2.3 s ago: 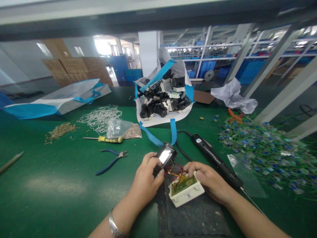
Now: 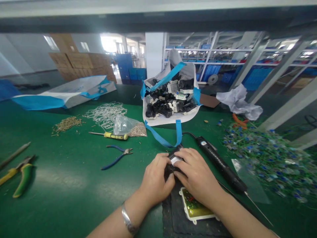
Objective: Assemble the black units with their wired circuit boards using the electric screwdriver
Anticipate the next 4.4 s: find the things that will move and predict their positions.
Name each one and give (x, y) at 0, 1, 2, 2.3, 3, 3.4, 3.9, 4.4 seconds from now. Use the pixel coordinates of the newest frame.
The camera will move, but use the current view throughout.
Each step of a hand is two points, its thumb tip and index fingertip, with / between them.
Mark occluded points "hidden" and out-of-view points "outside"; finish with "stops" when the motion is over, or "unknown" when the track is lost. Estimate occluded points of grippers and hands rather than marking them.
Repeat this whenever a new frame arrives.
black plastic unit with label and wires: (174, 161) (174, 160) (174, 159) (174, 160) (174, 160) (174, 159) (185, 155) (184, 153)
left hand: (170, 173)/(173, 164) (169, 169)/(173, 169) (169, 170)/(172, 170) (165, 169)/(173, 168) (158, 181)/(161, 175) (156, 169)/(158, 173) (154, 167)/(151, 168) (153, 155)/(154, 155)
right hand: (178, 169)/(173, 166) (174, 170)/(175, 176) (174, 171)/(175, 176) (174, 171)/(175, 177) (178, 167)/(177, 168) (181, 166)/(179, 168) (192, 161)/(191, 155) (192, 160)/(190, 153)

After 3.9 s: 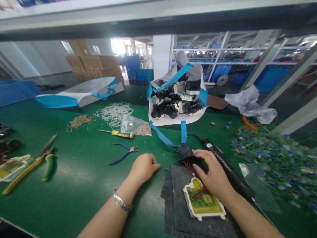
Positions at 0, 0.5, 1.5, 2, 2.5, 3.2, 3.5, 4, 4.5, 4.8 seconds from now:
black plastic unit with label and wires: (189, 156) (188, 154) (188, 153) (188, 154) (189, 154) (191, 158) (192, 160) (191, 159) (203, 157) (203, 157)
left hand: (158, 166)/(155, 167) (157, 154)/(158, 154) (163, 181)/(165, 179) (155, 148)/(153, 154) (165, 156)/(165, 153) (173, 150)/(170, 151) (173, 149)/(172, 149) (179, 146)/(177, 148) (178, 143)/(179, 147) (179, 164)/(181, 162)
right hand: (196, 162)/(195, 156) (195, 161)/(194, 154) (195, 161)/(193, 154) (195, 162)/(194, 154) (197, 162)/(194, 147) (201, 165)/(193, 147) (203, 167)/(193, 153) (202, 167)/(192, 153) (207, 162)/(203, 149) (207, 162)/(202, 150)

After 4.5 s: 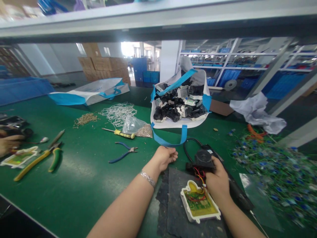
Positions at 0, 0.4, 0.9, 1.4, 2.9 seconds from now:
left hand: (177, 147)/(178, 151) (176, 169)/(179, 166) (167, 148)/(167, 151) (140, 131)/(142, 134) (122, 111)/(124, 113)

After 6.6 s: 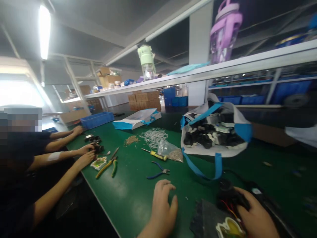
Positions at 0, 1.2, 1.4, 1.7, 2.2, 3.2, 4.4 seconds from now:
black plastic unit with label and wires: (229, 197) (205, 190) (203, 189) (201, 186) (192, 180) (170, 162) (171, 164)
white housing with circuit board: (230, 230) (230, 230) (230, 230) (230, 234) outside (182, 199) (169, 180)
left hand: (172, 199)/(176, 190) (199, 180)/(198, 179) (197, 179)/(196, 180) (197, 179)/(195, 177) (187, 171)/(186, 169) (162, 158)/(169, 156) (172, 162)/(168, 157)

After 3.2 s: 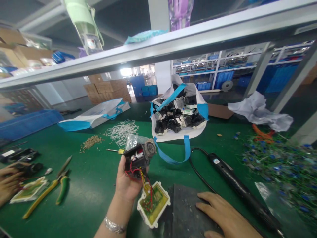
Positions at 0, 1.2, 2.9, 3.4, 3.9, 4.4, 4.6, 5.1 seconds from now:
black plastic unit with label and wires: (139, 159) (142, 159) (109, 167) stops
white housing with circuit board: (154, 204) (138, 182) (132, 180) stops
black plastic unit with white base: hidden hidden hidden (161, 126) (163, 126) (191, 192) (195, 204) (193, 201)
left hand: (128, 157)/(135, 153) (142, 157)/(137, 152) (155, 134)/(153, 128) (163, 127)/(160, 127) (166, 124)/(163, 125) (189, 195)/(186, 177) (189, 205)/(191, 188) (186, 199)/(185, 184)

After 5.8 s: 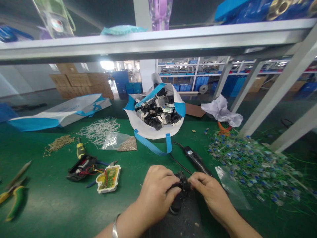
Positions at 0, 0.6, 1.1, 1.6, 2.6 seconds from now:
black plastic unit with white base: (178, 190) (172, 189) (172, 187) (172, 187) (172, 192)
black electric screwdriver: (199, 164) (199, 164) (199, 164) (203, 163) (213, 151)
left hand: (177, 186)/(179, 182) (146, 147)/(148, 149) (106, 136)/(104, 136) (106, 130)/(104, 129) (166, 211)/(161, 173)

